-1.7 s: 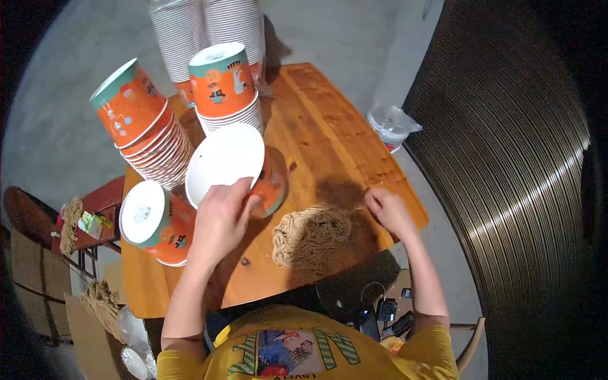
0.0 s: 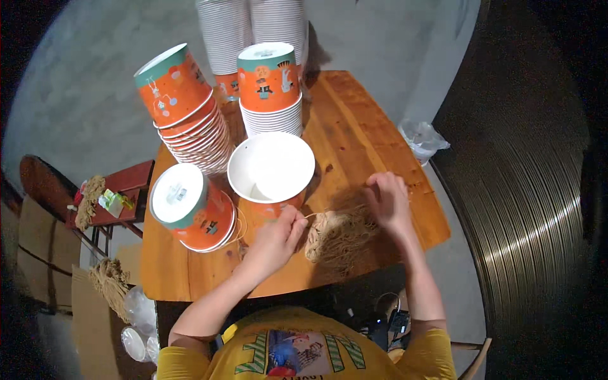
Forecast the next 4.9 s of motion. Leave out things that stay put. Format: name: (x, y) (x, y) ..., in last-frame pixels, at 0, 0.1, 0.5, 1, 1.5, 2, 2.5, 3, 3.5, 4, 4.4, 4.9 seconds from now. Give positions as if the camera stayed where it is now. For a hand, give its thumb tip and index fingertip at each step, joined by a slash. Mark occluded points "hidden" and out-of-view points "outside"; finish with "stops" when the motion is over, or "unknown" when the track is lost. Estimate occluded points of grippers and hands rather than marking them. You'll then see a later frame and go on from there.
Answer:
piece of twine: (340, 209) (323, 219) (306, 226) (300, 220) (310, 200) (305, 191) (302, 190) (300, 187) (294, 200) (300, 193) (295, 199) (311, 190)
left hand: (305, 223)/(300, 226) (303, 227)/(293, 227) (302, 228)/(290, 226) (298, 223)/(289, 219) (284, 200)/(284, 187) (284, 199)/(286, 187) (285, 195)/(287, 182) (291, 185)/(288, 187) (296, 183)/(294, 180) (300, 195)/(301, 190) (297, 179)/(297, 180) (308, 188)/(309, 187)
right hand: (372, 187)/(372, 182) (348, 204)/(346, 191) (309, 224)/(308, 225) (304, 223)/(303, 222) (311, 203)/(315, 206) (308, 194)/(313, 197) (304, 192)/(311, 194) (302, 190)/(308, 192) (296, 200)/(300, 201) (296, 198)/(297, 199) (296, 204)/(302, 208) (303, 174)/(307, 178)

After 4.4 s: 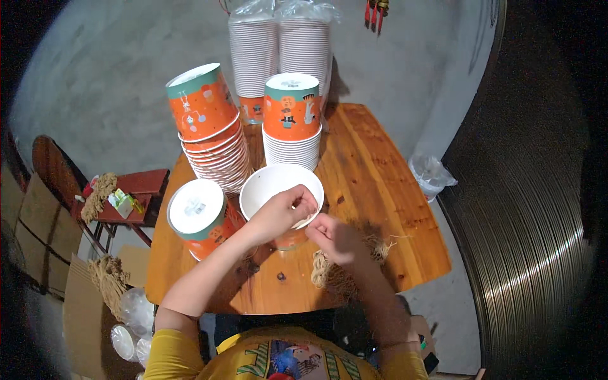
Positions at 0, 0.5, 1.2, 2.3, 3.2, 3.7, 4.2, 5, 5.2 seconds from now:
orange and teal paper bucket: (282, 202) (292, 204) (293, 205) (295, 209) stops
piece of twine: (308, 225) (324, 218) (332, 217) (335, 221) (324, 216) (332, 219) stops
left hand: (312, 207)/(312, 208) (321, 217)/(322, 216) (326, 216)/(323, 220) (323, 218)/(325, 211) (317, 217)/(325, 203) (324, 217)/(320, 217) stops
right hand: (308, 230)/(313, 234) (319, 203)/(322, 207) (336, 221)/(338, 216) (342, 223)/(341, 215) (331, 219)/(332, 220) (330, 220)/(334, 223) stops

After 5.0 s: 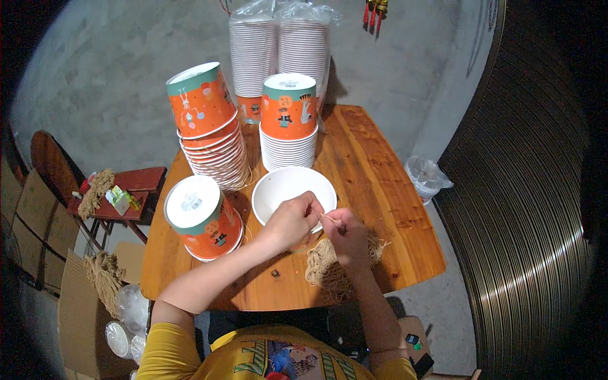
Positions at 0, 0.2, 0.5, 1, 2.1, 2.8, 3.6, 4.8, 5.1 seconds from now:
orange and teal paper bucket: (295, 205) (294, 205) (294, 206) (294, 206) (298, 204) (300, 203) (317, 208) (313, 200) (317, 209)
piece of twine: (327, 218) (328, 217) (329, 216) (322, 211) (332, 223) (331, 225) (321, 223) (311, 204) (315, 190)
left hand: (319, 215)/(315, 214) (317, 214)/(314, 213) (319, 218)/(320, 202) (320, 218)/(319, 198) (323, 221)/(324, 219) (327, 219)/(324, 218) (299, 233)/(300, 227) (293, 232)/(296, 222) (276, 211)/(281, 204)
right hand: (325, 219)/(327, 222) (324, 221)/(327, 222) (328, 218)/(330, 221) (329, 223)/(334, 216) (339, 222)/(341, 223) (336, 224)/(340, 222) (334, 211)/(334, 207) (328, 195)/(331, 197) (346, 188)/(346, 186)

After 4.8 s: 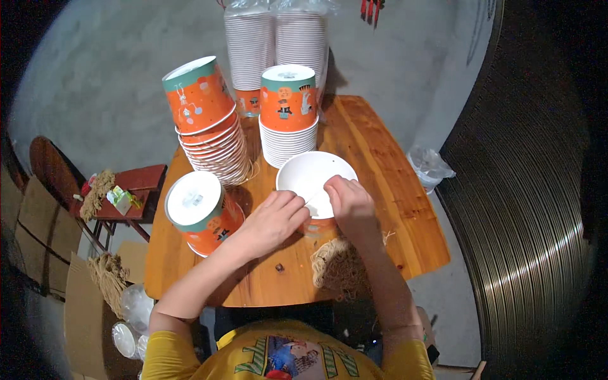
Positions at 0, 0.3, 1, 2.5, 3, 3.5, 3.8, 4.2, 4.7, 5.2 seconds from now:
orange and teal paper bucket: (316, 192) (321, 202) (305, 200) (312, 199) (313, 199) (313, 198) (312, 198) (311, 200) stops
piece of twine: (314, 196) (318, 182) (325, 181) (351, 198) (350, 196) (350, 195) (350, 195) (350, 195) (346, 187) (341, 188)
left hand: (297, 225)/(299, 215) (278, 205)/(284, 197) (339, 224)/(336, 202) (321, 222)/(321, 214) (320, 221)/(321, 215) (320, 220)/(321, 215) (320, 219)/(321, 214) (322, 220)/(326, 215) (332, 212)/(328, 214) (333, 201)/(332, 200)
right hand: (331, 187)/(334, 188) (349, 180)/(349, 177) (353, 190)/(348, 198) (346, 235)/(352, 237) (345, 237)/(351, 238) (343, 236)/(348, 239) (341, 234)/(347, 236) (336, 230)/(342, 232) (338, 225)/(343, 224) (342, 218)/(344, 220)

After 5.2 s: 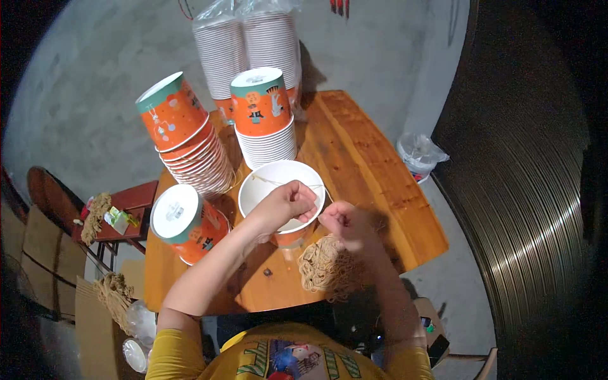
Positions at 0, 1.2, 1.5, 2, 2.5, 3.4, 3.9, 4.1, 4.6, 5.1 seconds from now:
piece of twine: (316, 186) (307, 189) (307, 188) (277, 187) (281, 187) (270, 193) stops
left hand: (310, 201)/(309, 200) (326, 212)/(324, 214) (324, 212)/(322, 214) (318, 210)/(321, 207) (314, 215)/(316, 204) (320, 214)/(319, 211) stops
right hand: (320, 217)/(323, 218) (334, 209)/(333, 205) (329, 211)/(335, 207) (319, 221)/(325, 219) (329, 215)/(333, 209) (324, 214)/(330, 215) (324, 217)/(331, 217) stops

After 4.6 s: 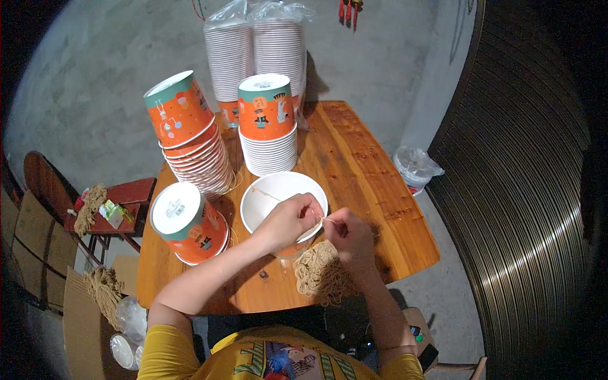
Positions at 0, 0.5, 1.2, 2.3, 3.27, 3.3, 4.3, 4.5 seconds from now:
right hand: (325, 223)/(332, 224) (325, 226)/(333, 224) (326, 220)/(328, 225) (324, 221)/(328, 224) (329, 220)/(330, 215) (329, 220)/(330, 215) (335, 216)/(333, 218) (335, 216)/(334, 215)

